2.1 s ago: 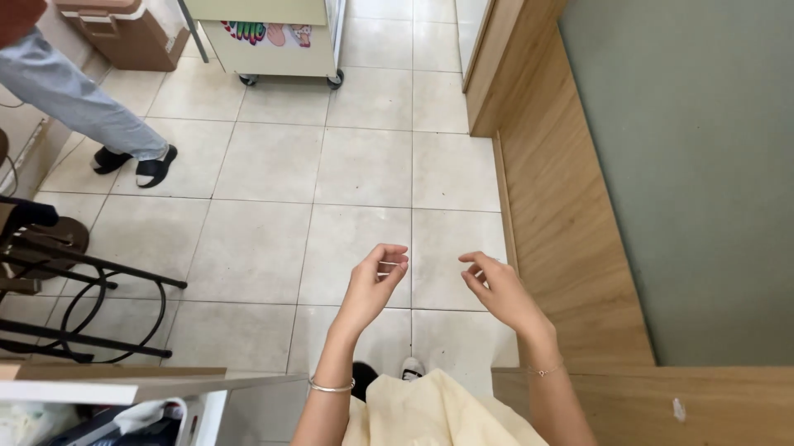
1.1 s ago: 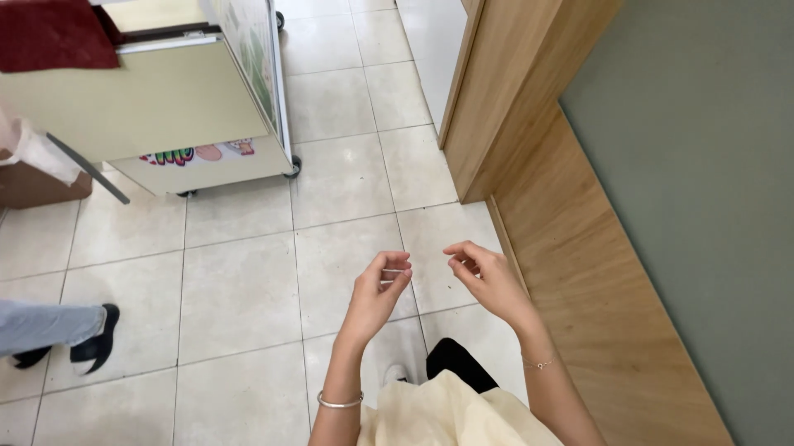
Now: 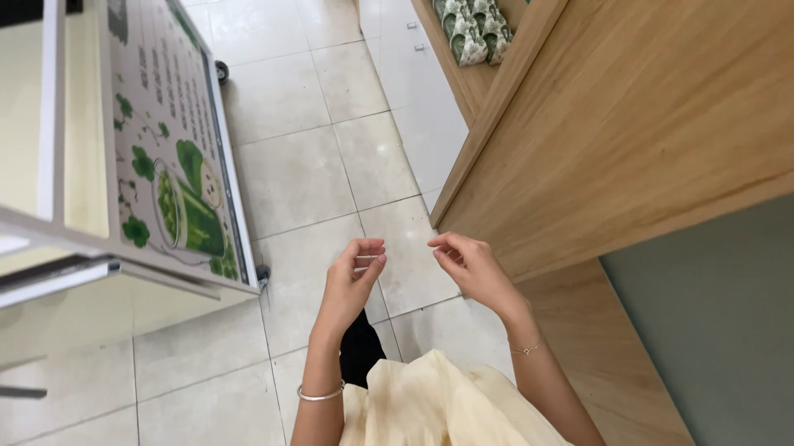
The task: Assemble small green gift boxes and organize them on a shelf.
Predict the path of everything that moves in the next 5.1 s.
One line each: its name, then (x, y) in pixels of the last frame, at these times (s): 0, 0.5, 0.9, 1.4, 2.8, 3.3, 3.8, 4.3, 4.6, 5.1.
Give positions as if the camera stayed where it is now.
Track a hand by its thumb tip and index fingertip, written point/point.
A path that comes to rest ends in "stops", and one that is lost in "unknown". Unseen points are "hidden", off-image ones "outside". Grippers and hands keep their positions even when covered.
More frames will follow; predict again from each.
small green and white gift box: (469, 50) (469, 50) (469, 50) (469, 50) (422, 59) (391, 130) (349, 246) (412, 398) outside outside
left hand: (382, 256)/(381, 245) (341, 90)/(346, 85) (354, 39)/(360, 36) outside outside (401, 97)/(412, 120) (353, 229)/(361, 255) (431, 406)/(431, 426) outside outside
right hand: (436, 252)/(432, 245) (396, 99)/(396, 97) (424, 65)/(428, 60) (472, 42)/(481, 35) (435, 6)/(439, 7) (387, 66)/(390, 66) (334, 212)/(336, 213) (423, 399)/(424, 402) outside outside

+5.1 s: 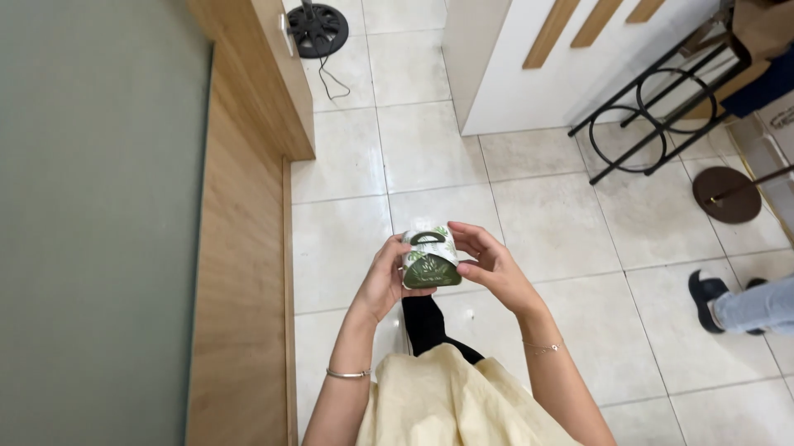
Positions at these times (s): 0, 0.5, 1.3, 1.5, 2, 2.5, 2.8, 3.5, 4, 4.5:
small green and white gift box: (429, 258) (437, 75) outside outside outside outside outside outside outside outside
left hand: (404, 244)/(418, 237) (418, 54)/(411, 57) outside outside outside outside outside outside outside outside
right hand: (453, 267)/(450, 222) (456, 66)/(453, 52) outside outside outside outside outside outside outside outside

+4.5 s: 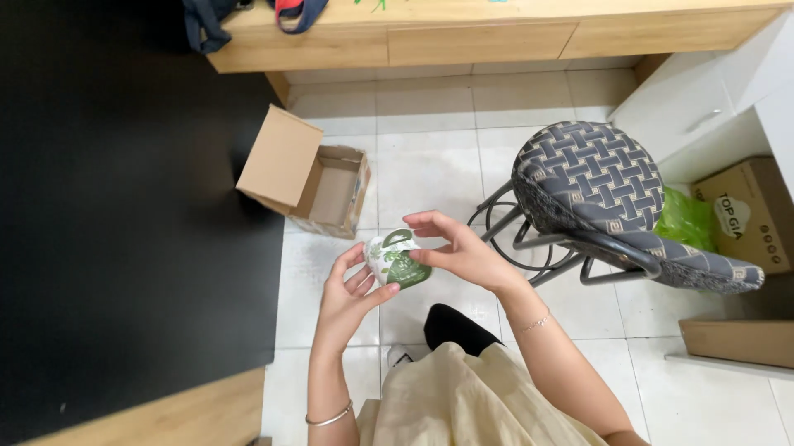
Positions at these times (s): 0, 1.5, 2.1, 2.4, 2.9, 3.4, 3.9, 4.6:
small green and white gift box: (398, 260) outside outside outside outside outside stops
left hand: (394, 289)/(364, 245) outside outside outside outside outside outside (311, 9)/(297, 7)
right hand: (413, 258)/(403, 226) outside outside outside outside outside outside outside

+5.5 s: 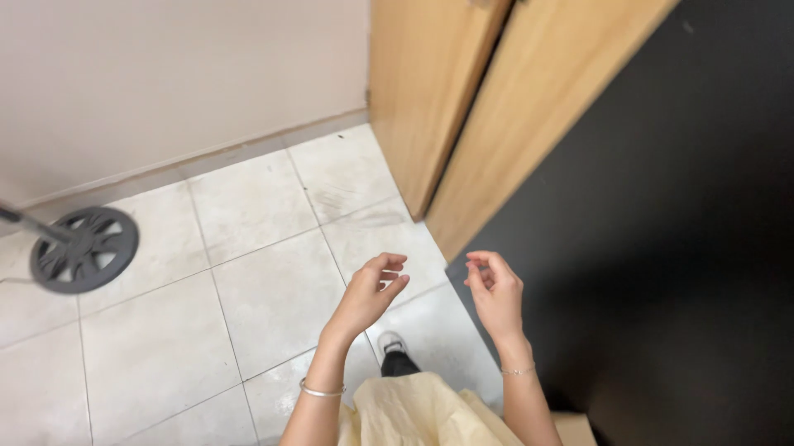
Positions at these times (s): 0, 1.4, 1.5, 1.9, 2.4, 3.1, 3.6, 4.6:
left hand: (407, 277)/(405, 261) outside outside outside outside outside outside unknown
right hand: (472, 265)/(472, 256) outside outside outside outside outside outside unknown

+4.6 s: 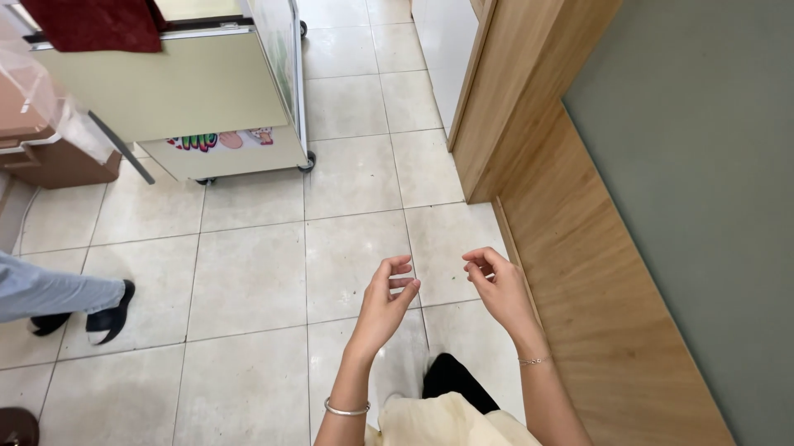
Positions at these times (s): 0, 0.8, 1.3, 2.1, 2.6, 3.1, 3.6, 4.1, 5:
left hand: (417, 282)/(410, 258) (424, 83)/(412, 73) outside outside outside outside outside outside outside
right hand: (471, 263)/(465, 259) (458, 67)/(454, 68) outside outside outside outside outside outside outside

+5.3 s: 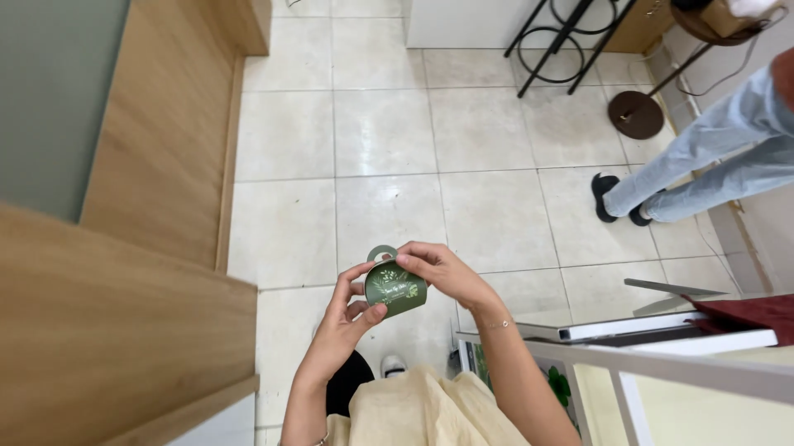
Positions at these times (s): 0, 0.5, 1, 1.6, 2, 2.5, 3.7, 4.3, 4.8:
small green and white gift box: (395, 285) (361, 130) (336, 31) outside outside outside outside outside outside
left hand: (386, 307)/(373, 267) (348, 131)/(345, 110) (327, 25)/(330, 6) outside outside outside outside outside outside
right hand: (399, 260)/(391, 267) (377, 106)/(364, 117) (345, 12)/(340, 17) outside outside outside outside outside outside

